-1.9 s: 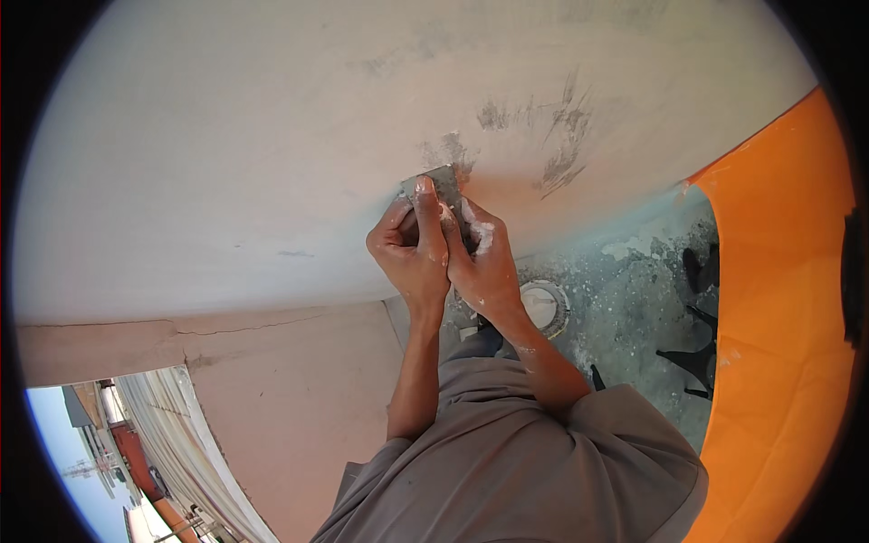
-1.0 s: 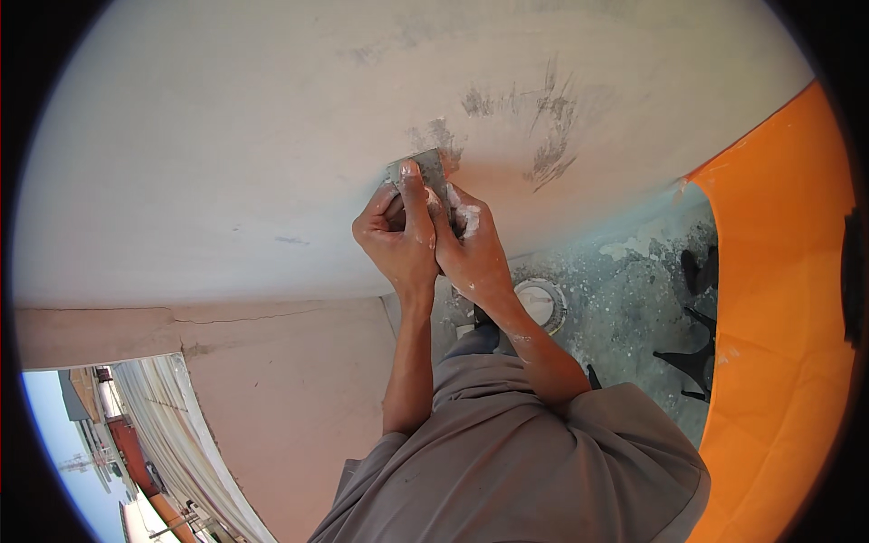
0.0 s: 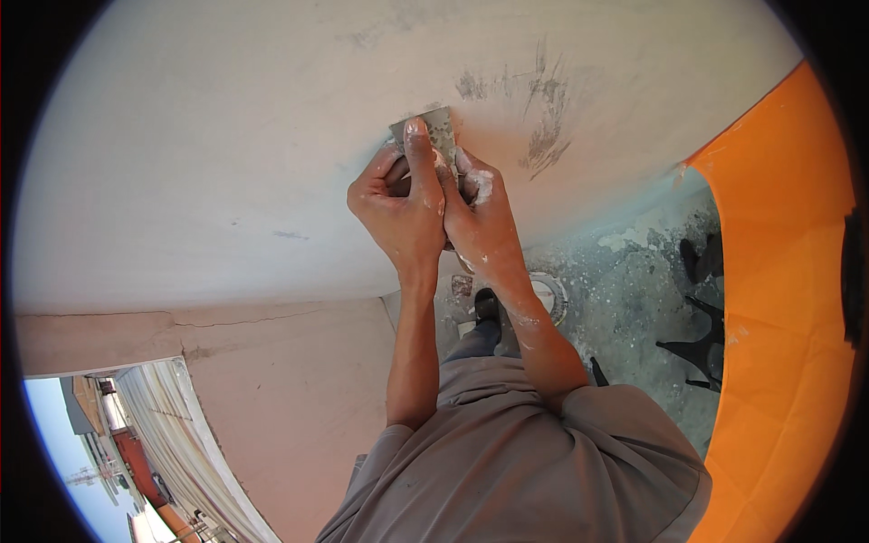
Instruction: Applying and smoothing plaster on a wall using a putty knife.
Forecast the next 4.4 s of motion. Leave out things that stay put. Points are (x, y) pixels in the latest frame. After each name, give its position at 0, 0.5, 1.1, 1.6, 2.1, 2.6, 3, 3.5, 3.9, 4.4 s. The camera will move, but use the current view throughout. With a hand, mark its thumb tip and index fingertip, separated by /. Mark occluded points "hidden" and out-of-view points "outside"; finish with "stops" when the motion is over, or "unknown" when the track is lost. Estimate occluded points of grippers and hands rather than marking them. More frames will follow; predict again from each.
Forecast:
metal putty knife with wooden handle: (439, 138) (442, 133) (442, 139) (432, 94) (601, 328) (595, 309) (593, 262) (539, 154) (534, 158) (524, 159)
left hand: (417, 123)/(433, 165) (418, 118)/(437, 157) (415, 117)/(434, 156) (403, 83)/(434, 113) (432, 182)/(436, 145) (548, 241)/(569, 203) (530, 229)/(544, 193) (529, 166)/(525, 148) (528, 152)/(527, 162) (513, 145)/(511, 169)
right hand: (433, 157)/(421, 170) (437, 150)/(430, 169) (435, 146)/(427, 161) (427, 119)/(416, 141) (596, 338)/(598, 323) (587, 313)/(584, 311) (594, 266)/(585, 271) (542, 164)/(526, 190) (530, 173)/(516, 189) (520, 179)/(506, 172)

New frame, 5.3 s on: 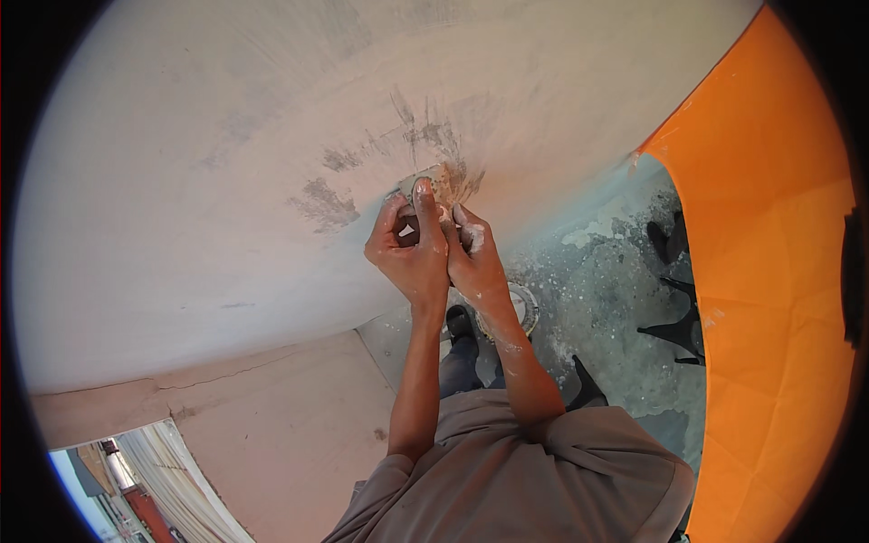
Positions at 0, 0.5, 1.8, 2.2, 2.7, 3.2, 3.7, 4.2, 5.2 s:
metal putty knife with wooden handle: (440, 194) (436, 205) (439, 192) (442, 188) (443, 181) (437, 172) (431, 183) (424, 183) (428, 167)
left hand: (423, 189)/(427, 204) (422, 201)/(426, 215) (423, 183)/(426, 207) (424, 177)/(428, 200) (426, 175)/(433, 203) (415, 170)/(428, 202) (410, 178)/(423, 213) (409, 181)/(418, 207) (408, 160)/(416, 193)
right hand: (437, 221)/(425, 221) (435, 228)/(422, 225) (439, 216)/(427, 228) (439, 210)/(427, 220) (441, 206)/(429, 216) (436, 204)/(424, 212) (433, 208)/(425, 216) (427, 209)/(415, 213) (431, 188)/(422, 201)

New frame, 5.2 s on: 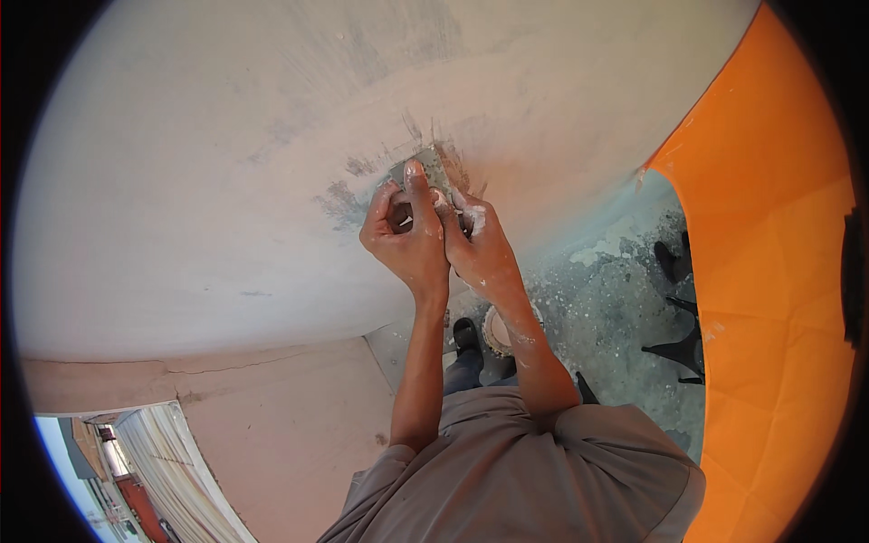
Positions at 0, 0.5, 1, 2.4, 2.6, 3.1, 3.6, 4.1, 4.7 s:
metal putty knife with wooden handle: (433, 176) (398, 126) (425, 137) (429, 139) (415, 129) (395, 117) (470, 323) (548, 331) (554, 355)
left hand: (415, 169)/(422, 198) (374, 122)/(394, 155) (401, 128)/(412, 167) (400, 118)/(411, 158) (391, 116)/(401, 161) (368, 108)/(378, 148) (455, 308)/(452, 323) (386, 161)/(308, 128) (462, 246)/(479, 216)
right hand: (435, 195)/(428, 207) (411, 161)/(410, 168) (431, 160)/(421, 175) (425, 156)/(417, 172) (416, 160)/(414, 180) (397, 138)/(392, 159) (483, 323)/(478, 326) (551, 333)/(549, 340) (557, 360)/(553, 368)

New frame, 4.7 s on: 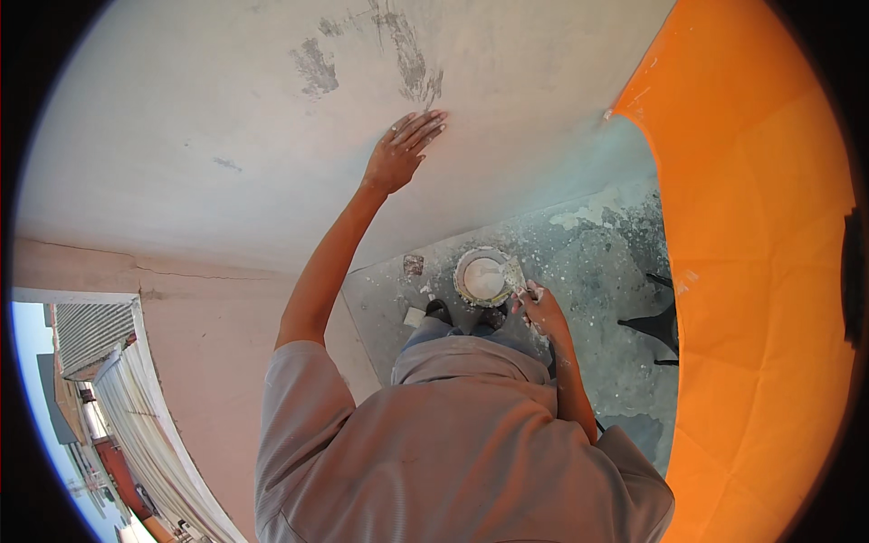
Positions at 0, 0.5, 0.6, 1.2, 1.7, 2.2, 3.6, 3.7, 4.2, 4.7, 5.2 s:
metal putty knife with wooden handle: (517, 282) (423, 199) (386, 164) (361, 146) (361, 147) (362, 147) (356, 134) (359, 134) stops
left hand: (426, 152)/(443, 125) (368, 206)/(383, 196) (332, 178)/(352, 165) (349, 154)/(362, 159) (351, 147)/(362, 160) (350, 148)/(358, 169) (346, 137)/(361, 152) (348, 137)/(362, 152) (346, 134)/(358, 150) (349, 134)/(362, 153) (344, 129)/(359, 149)
right hand: (520, 288)/(516, 297) (419, 199)/(416, 207) (380, 169)/(377, 173) (360, 148)/(365, 155) (361, 149)/(366, 149) (360, 150)/(363, 148) (357, 136)/(360, 126) (358, 135)/(361, 126) (355, 135)/(355, 141) (357, 134)/(361, 131) (357, 129)/(357, 132)

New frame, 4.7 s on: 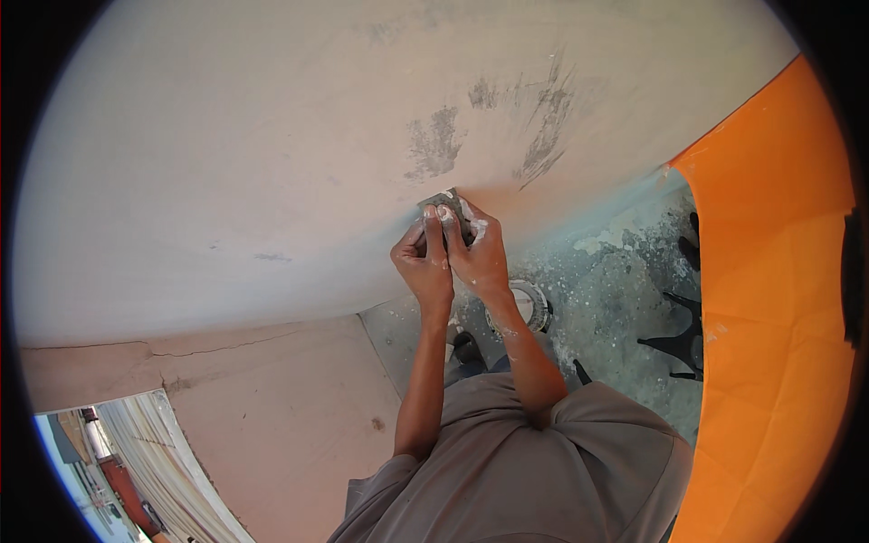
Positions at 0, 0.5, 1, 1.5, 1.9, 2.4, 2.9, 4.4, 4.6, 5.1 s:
left hand: (430, 210)/(447, 235) (427, 205)/(445, 231) (424, 200)/(448, 223) (426, 208)/(440, 217) (423, 205)/(427, 211) (425, 205)/(432, 212) (426, 200)/(427, 207) (428, 195)/(425, 199) (427, 197)/(437, 212) (434, 197)/(451, 216)
right hand: (443, 212)/(441, 203) (443, 206)/(437, 206) (443, 199)/(438, 189) (442, 212)/(437, 208) (434, 210)/(423, 218) (436, 208)/(429, 215) (436, 204)/(422, 210) (441, 196)/(423, 204) (440, 201)/(434, 207) (449, 201)/(446, 201)

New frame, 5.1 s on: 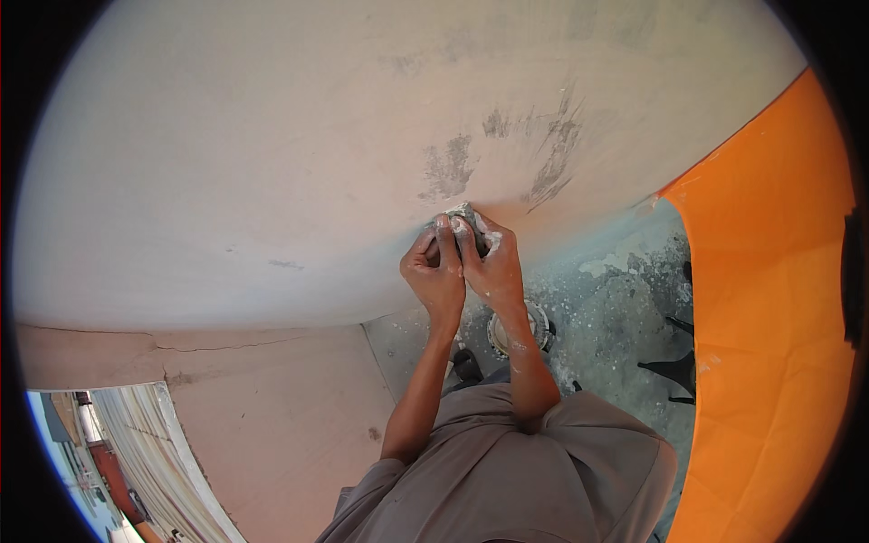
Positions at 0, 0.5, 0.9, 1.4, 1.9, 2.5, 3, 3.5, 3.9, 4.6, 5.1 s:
metal putty knife with wooden handle: (458, 220) (454, 218) (454, 215) (461, 213) (455, 210) (453, 200) (477, 321) (529, 333) (546, 323) (600, 367) (617, 390)
left hand: (444, 218)/(460, 237) (441, 212)/(439, 219) (442, 213)/(443, 221) (447, 214)/(459, 221) (438, 205)/(436, 211) (444, 204)/(455, 207) (459, 300)/(461, 300) (422, 294)/(437, 297) (432, 309)/(436, 295) (393, 321)/(401, 323) (402, 276)/(410, 274)
right hand: (458, 222)/(456, 223) (448, 218)/(431, 226) (451, 215)/(437, 222) (464, 216)/(458, 216) (451, 210)/(433, 218) (455, 204)/(452, 201) (482, 342)/(485, 331) (537, 359)/(538, 341) (553, 341)/(557, 333) (596, 379)/(591, 376) (614, 400)/(619, 399)

